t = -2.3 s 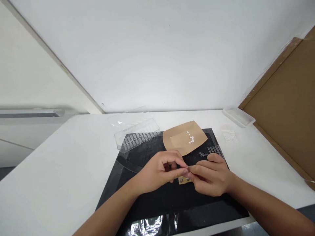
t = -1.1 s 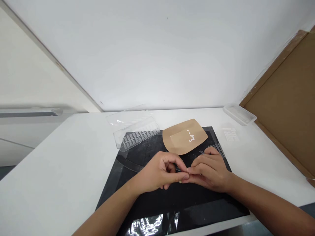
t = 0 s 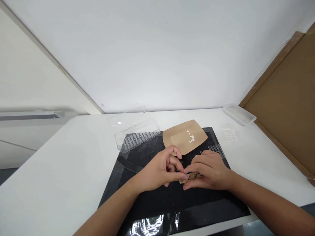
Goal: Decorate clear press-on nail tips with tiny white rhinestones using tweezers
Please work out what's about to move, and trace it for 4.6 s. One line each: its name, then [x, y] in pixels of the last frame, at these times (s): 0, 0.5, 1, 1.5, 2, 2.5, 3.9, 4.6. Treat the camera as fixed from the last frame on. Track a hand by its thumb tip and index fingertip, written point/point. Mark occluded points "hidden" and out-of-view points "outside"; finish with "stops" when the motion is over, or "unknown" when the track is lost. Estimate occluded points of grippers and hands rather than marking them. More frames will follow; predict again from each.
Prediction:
clear press-on nail tip: [188, 176] hidden hidden hidden hidden hidden hidden [174, 173]
left hand: [189, 178]/[178, 159] [183, 169]/[176, 162] [178, 163]/[173, 166] [178, 165]/[171, 170] [178, 165]/[173, 169] [179, 168]/[175, 168] [171, 172]/[172, 171] [169, 175]/[173, 176]
right hand: [183, 188]/[188, 172] [182, 192]/[189, 174] [178, 188]/[186, 175] [177, 189]/[187, 176] [177, 188]/[188, 177] [181, 191]/[185, 179] [185, 178]/[189, 184] [191, 171]/[189, 168]

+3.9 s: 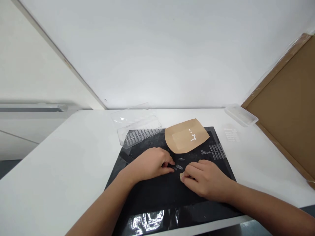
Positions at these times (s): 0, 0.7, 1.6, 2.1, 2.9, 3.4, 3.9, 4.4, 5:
black nail file: [127, 159] [127, 159] [127, 159] [127, 159] [142, 169] [147, 162] [169, 138] [170, 139] [172, 140]
clear press-on nail tip: hidden [175, 170] [180, 164] [183, 160] [193, 153] [194, 150] [191, 143] [179, 131] [180, 133]
left hand: [172, 169]/[173, 168] [171, 172]/[174, 174] [170, 171]/[172, 171] [183, 160]/[179, 161] [145, 176]/[151, 166] [155, 158]/[151, 163] [171, 137]/[172, 135] [174, 139]/[180, 134] [175, 140]/[180, 142]
right hand: [187, 176]/[190, 181] [193, 168]/[191, 165] [198, 157]/[195, 156] [189, 166]/[187, 158] [196, 153]/[195, 153] [197, 151]/[194, 150] [192, 142]/[191, 144] [182, 131]/[184, 136] [181, 130]/[185, 137]

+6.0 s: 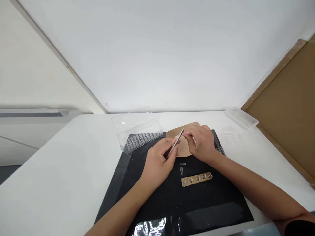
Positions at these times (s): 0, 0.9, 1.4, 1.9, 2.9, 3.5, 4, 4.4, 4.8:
black nail file: [173, 147] [175, 142] [175, 140] [175, 139] [176, 139] [175, 141] [178, 139] [173, 139] [174, 141]
clear press-on nail tip: [183, 134] [180, 138] [180, 134] [181, 132] [181, 131] [177, 140] [184, 132] [188, 132] [190, 130]
left hand: [178, 145]/[183, 141] [177, 145]/[178, 152] [176, 145]/[179, 149] [175, 144]/[179, 149] [175, 145]/[180, 146] [175, 145]/[180, 148] [177, 144]/[181, 141] [175, 143]/[174, 135] [176, 144]/[177, 136]
right hand: [185, 133]/[189, 139] [183, 135]/[186, 141] [182, 134]/[186, 141] [181, 133]/[185, 139] [181, 133]/[185, 139] [180, 135]/[186, 141] [186, 131]/[189, 137] [188, 130]/[192, 135] [190, 129]/[193, 133]

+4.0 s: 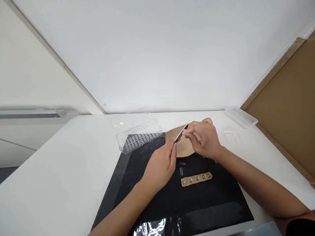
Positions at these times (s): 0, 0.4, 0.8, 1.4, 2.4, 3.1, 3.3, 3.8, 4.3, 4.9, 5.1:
black nail file: [177, 140] [172, 139] [174, 141] [175, 141] [169, 154] [149, 168] [149, 163] [139, 165] stops
clear press-on nail tip: [184, 132] [187, 131] [189, 130] [182, 133] [184, 145] [193, 165] [192, 165] [190, 167] [193, 166] [194, 169] [193, 171]
left hand: [176, 144]/[180, 141] [174, 143]/[173, 135] [175, 145]/[176, 137] [175, 146]/[178, 140] [173, 155]/[180, 143] [152, 168]/[155, 166] [160, 165]/[161, 165] [187, 168]/[190, 170] [192, 168]/[193, 165] [196, 168]/[190, 169] [196, 169]/[189, 163]
right hand: [185, 131]/[188, 137] [187, 130]/[191, 135] [189, 129]/[193, 133] [185, 132]/[189, 138] [187, 143]/[194, 148] [195, 166]/[204, 169] [194, 166]/[203, 170] [193, 166]/[204, 174] [195, 168]/[205, 174] [192, 169]/[201, 171] [191, 172]/[196, 166]

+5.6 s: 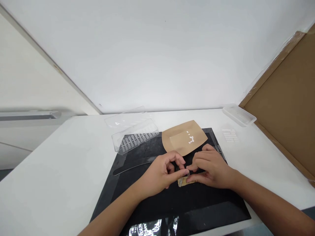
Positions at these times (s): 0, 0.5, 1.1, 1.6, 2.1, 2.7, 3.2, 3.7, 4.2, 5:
left hand: [188, 170]/[183, 167] [181, 171]/[181, 169] [181, 175]/[181, 175] [173, 175]/[183, 177] [173, 179]/[181, 181] [175, 181]/[181, 184] [179, 183]/[188, 185] [180, 187]/[185, 191] [180, 184]/[184, 190] [174, 176]/[177, 173]
right hand: [187, 180]/[193, 171] [187, 191]/[193, 177] [186, 188]/[194, 177] [186, 190]/[193, 177] [186, 190]/[192, 177] [185, 188]/[192, 177] [185, 189]/[191, 178] [185, 190]/[190, 178] [186, 191]/[190, 179] [187, 185]/[186, 179]

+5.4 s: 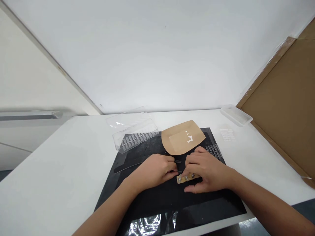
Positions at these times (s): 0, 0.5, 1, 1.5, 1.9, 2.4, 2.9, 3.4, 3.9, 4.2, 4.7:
black nail file: [132, 166] [132, 166] [132, 166] [132, 166] [132, 166] [146, 161] [178, 135] [170, 140] [170, 137] [169, 137] [169, 139]
clear press-on nail tip: [178, 172] [185, 158] [185, 155] [189, 153] [191, 146] [195, 145] [191, 142] [177, 133] [177, 131] [180, 130] [176, 134]
left hand: [176, 173]/[174, 175] [184, 159]/[179, 167] [186, 158]/[186, 167] [179, 157]/[180, 162] [146, 161]/[147, 153] [144, 156]/[144, 158] [173, 138]/[174, 136] [174, 141]/[175, 138] [175, 141]/[177, 140] stops
right hand: [185, 190]/[184, 177] [187, 160]/[187, 156] [185, 162]/[186, 157] [191, 153]/[189, 153] [195, 147]/[193, 147] [197, 145]/[196, 148] [194, 141]/[193, 145] [179, 132]/[181, 139] [180, 131]/[183, 138] [181, 129]/[184, 135] [178, 132]/[183, 139]

